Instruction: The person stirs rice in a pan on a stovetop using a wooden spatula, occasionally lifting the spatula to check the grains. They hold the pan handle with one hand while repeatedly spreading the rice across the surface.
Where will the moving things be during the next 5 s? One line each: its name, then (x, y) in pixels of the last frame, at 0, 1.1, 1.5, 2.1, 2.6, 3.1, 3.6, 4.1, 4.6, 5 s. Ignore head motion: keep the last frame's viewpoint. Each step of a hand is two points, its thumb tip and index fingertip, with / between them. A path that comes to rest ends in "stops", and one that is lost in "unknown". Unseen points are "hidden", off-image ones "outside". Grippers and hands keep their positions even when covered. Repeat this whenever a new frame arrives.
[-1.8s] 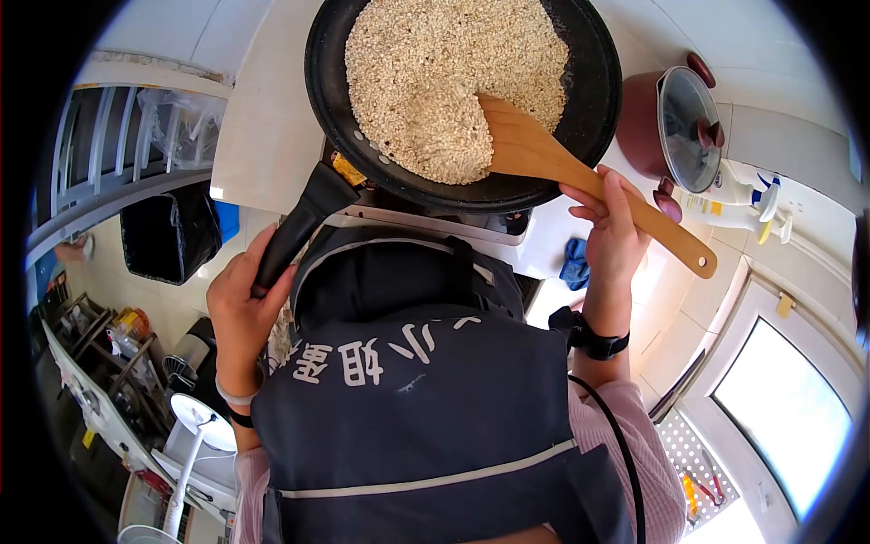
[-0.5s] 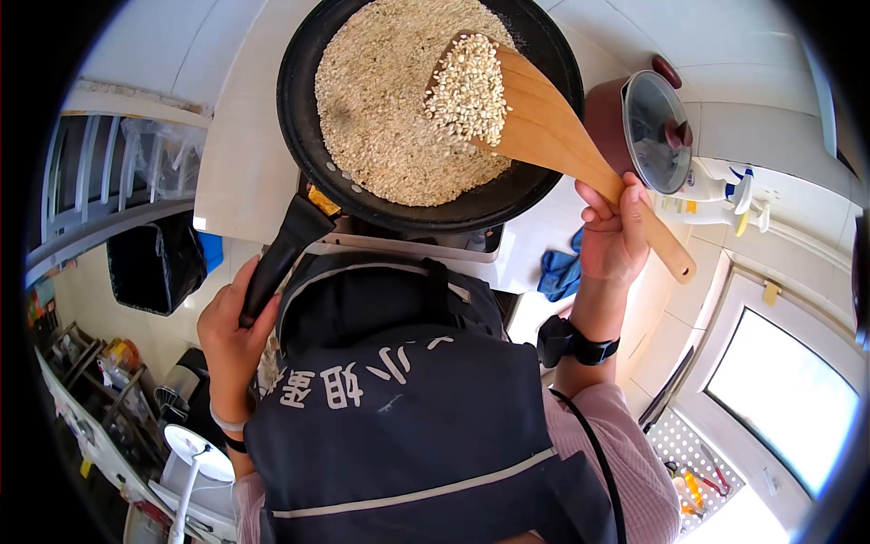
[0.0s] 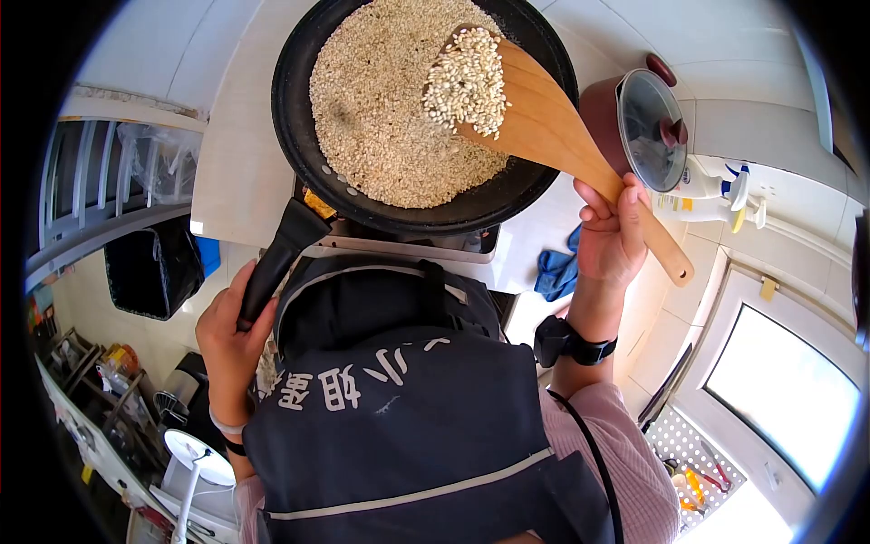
wooden spatula: (564, 141) (564, 134) (573, 152) (344, 119) (568, 120) (584, 75) (503, 162) (537, 15) (485, 100) (584, 249)
right hand: (635, 189)/(621, 166) (644, 192)/(631, 168) (599, 172)/(597, 160) (388, 155)/(376, 139) (601, 119)/(595, 107) (579, 53)/(574, 50) (520, 184)/(509, 171) outside (518, 112)/(505, 109) (611, 280)/(604, 272)

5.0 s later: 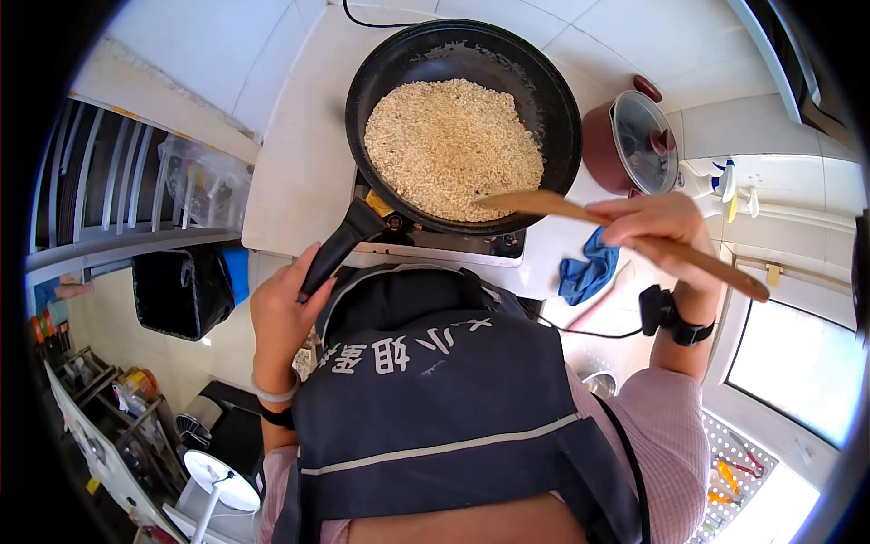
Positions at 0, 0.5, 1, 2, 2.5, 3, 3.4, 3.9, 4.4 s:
wooden spatula: (591, 216) (494, 108) (496, 149) (589, 118) (558, 109) (467, 192) (429, 206) (578, 121) (579, 103)
black frying pan with rice: (464, 128) (461, 127) (463, 127) (472, 125) (463, 127) (422, 133) (415, 137) (451, 137) (463, 133)
left hand: (328, 278)/(316, 238) (329, 277)/(315, 239) (332, 278)/(318, 240) (345, 288)/(326, 255) (348, 292)/(331, 254) (322, 292)/(313, 245) (322, 293)/(315, 247) (328, 297)/(318, 252) (338, 295)/(325, 250)
right hand: (615, 237)/(608, 230) (512, 128)/(505, 116) (509, 160)/(495, 149) (583, 113)/(581, 104) (548, 91)/(545, 88) (489, 227)/(482, 213) (422, 203)/(421, 193) (587, 107)/(583, 100) (566, 87)/(565, 82)

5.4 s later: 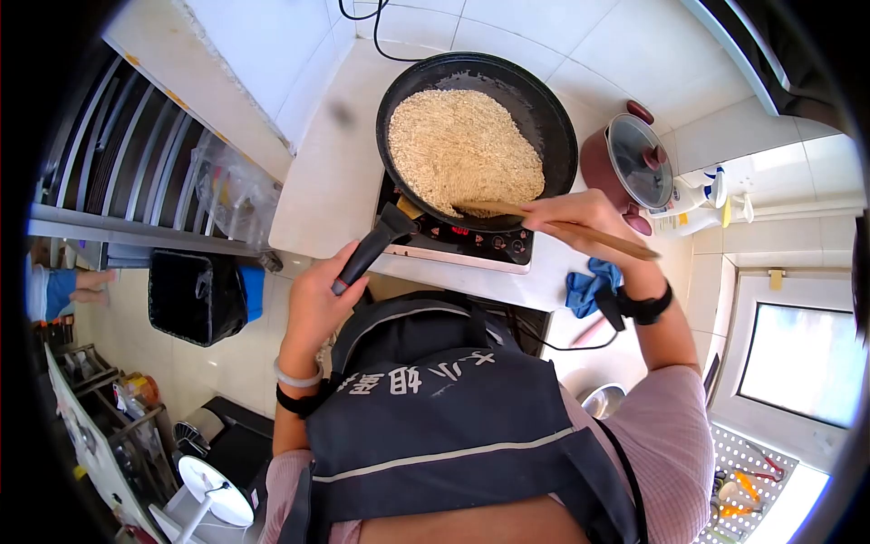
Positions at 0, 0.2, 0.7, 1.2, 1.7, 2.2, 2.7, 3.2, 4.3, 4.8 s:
wooden spatula: (537, 215) (479, 171) (601, 152) (555, 126) (542, 192) (500, 172) (558, 152) (536, 218) (610, 170) (527, 115)
right hand: (540, 223)/(532, 215) (488, 178)/(480, 171) (610, 144)/(609, 140) (540, 109)/(538, 106) (557, 210)/(546, 197) (510, 180)/(497, 169) (555, 148)/(555, 143) (548, 233)/(541, 221) (611, 158)/(612, 156) (509, 108)/(505, 100)

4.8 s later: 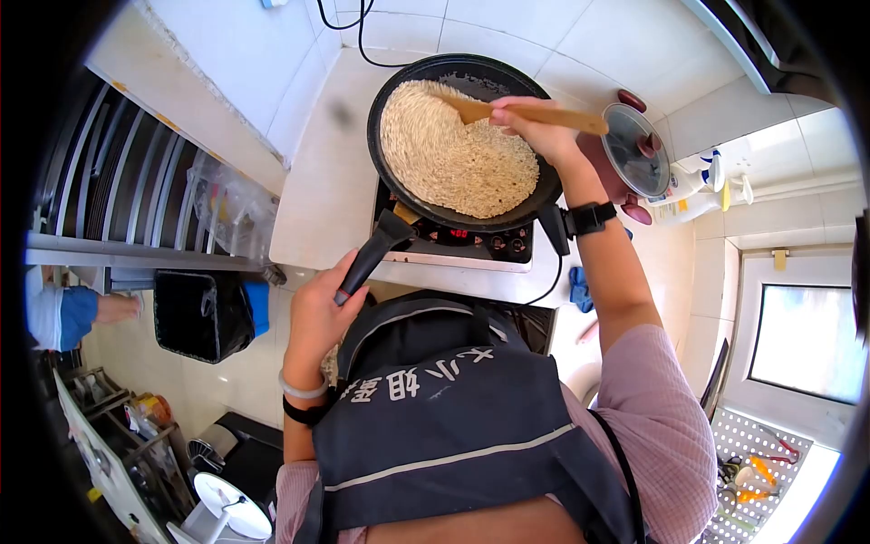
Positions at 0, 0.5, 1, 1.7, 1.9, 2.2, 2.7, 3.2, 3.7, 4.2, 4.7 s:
wooden spatula: (517, 112) (559, 206) (481, 181) (590, 156) (551, 118) (492, 132) (534, 203) (504, 115) (594, 104) (492, 115) (595, 188)
right hand: (498, 106)/(493, 99) (572, 224)/(562, 210) (479, 186)/(472, 177) (583, 142)/(584, 141) (535, 103)/(536, 103) (496, 136)/(487, 129) (547, 220)/(543, 208) (493, 109)/(493, 107) (596, 97)/(595, 92) (500, 114)/(492, 110) (610, 198)/(603, 192)

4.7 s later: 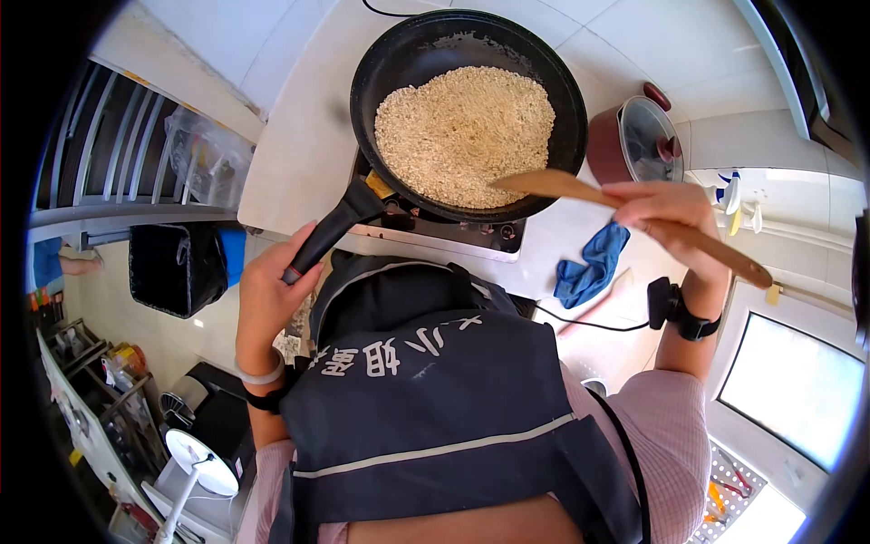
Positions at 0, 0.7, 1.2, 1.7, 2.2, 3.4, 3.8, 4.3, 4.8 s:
wooden spatula: (612, 201) (605, 108) (569, 93) (527, 174) (512, 142) (547, 207) (573, 109) (583, 106) (513, 169)
right hand: (627, 216)/(621, 209) (608, 102)/(603, 92) (568, 75)/(562, 74) (541, 195)/(534, 183) (510, 142)/(509, 131) (559, 228)/(551, 213) (571, 107)/(570, 98) (578, 88)/(575, 89) (532, 190)/(521, 178)

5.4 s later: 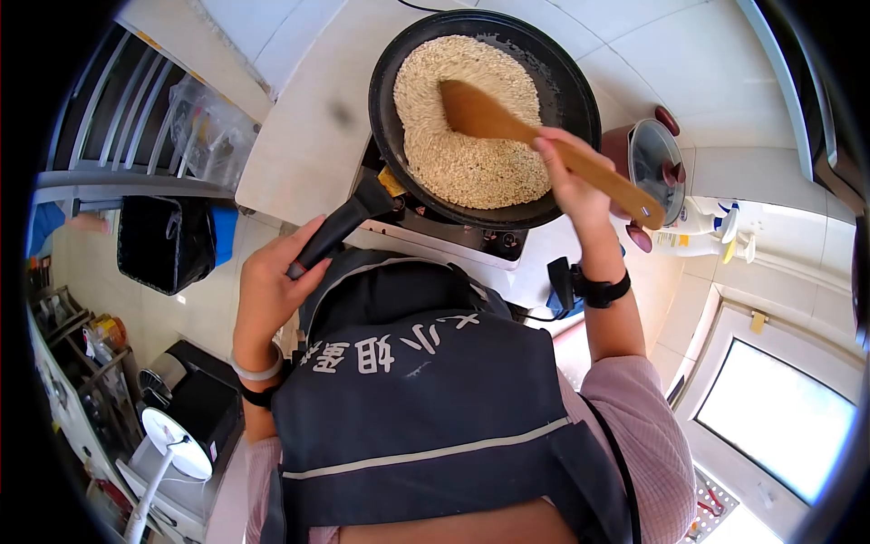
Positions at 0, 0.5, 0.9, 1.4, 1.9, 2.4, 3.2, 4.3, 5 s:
wooden spatula: (541, 140) (529, 121) (564, 233) (573, 128) (543, 175) (641, 170) (540, 163) (604, 165) (585, 150)
right hand: (538, 137)/(540, 129) (532, 138)/(529, 124) (575, 257)/(576, 243) (585, 142)/(583, 127) (555, 190)/(547, 178) (650, 166)/(650, 158) (548, 175)/(541, 163) (599, 158)/(605, 150) (577, 143)/(581, 135)

